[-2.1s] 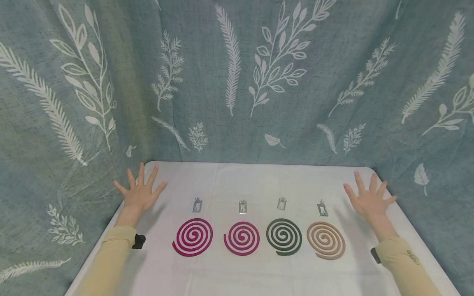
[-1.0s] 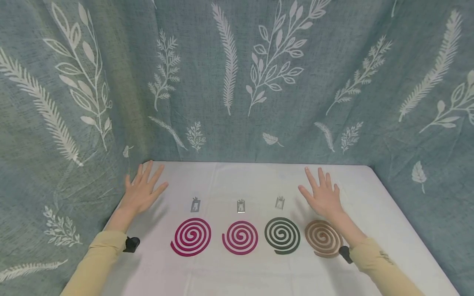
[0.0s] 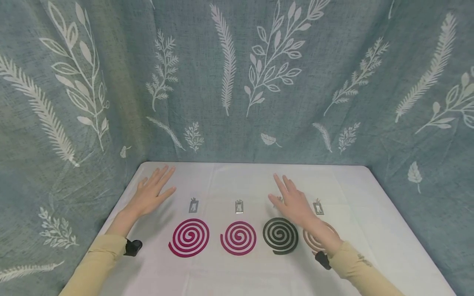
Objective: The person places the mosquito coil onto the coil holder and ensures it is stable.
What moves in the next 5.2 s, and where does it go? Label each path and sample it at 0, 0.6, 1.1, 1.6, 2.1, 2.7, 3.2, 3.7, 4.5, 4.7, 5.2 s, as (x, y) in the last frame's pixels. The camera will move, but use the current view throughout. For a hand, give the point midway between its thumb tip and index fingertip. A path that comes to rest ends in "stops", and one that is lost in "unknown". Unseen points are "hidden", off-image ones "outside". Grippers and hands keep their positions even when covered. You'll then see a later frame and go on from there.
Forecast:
left hand: (168, 177) (173, 184) (172, 193) (171, 206) (172, 216) (169, 225) (171, 227) stops
right hand: (262, 184) (248, 193) (237, 203) (228, 209) (218, 216) (207, 223) (203, 227) stops

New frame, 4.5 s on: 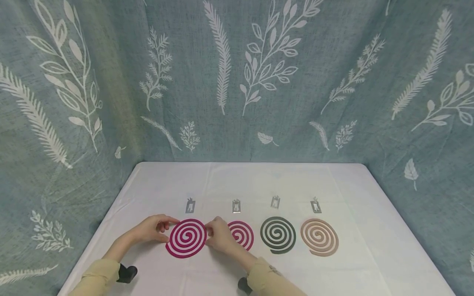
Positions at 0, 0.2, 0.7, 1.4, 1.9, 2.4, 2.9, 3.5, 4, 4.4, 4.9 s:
magenta spiral mosquito coil: (187, 238) (187, 237) (187, 236) (188, 232) (188, 225) (188, 218) (190, 212) (193, 206) (194, 204) (192, 201) (191, 200)
left hand: (169, 229) (169, 228) (169, 228) (169, 224) (168, 218) (167, 213) (167, 209) (169, 204) stops
right hand: (196, 231) (196, 231) (197, 230) (196, 225) (197, 219) (199, 213) (200, 209) (201, 206) (203, 205) (200, 204) (198, 203)

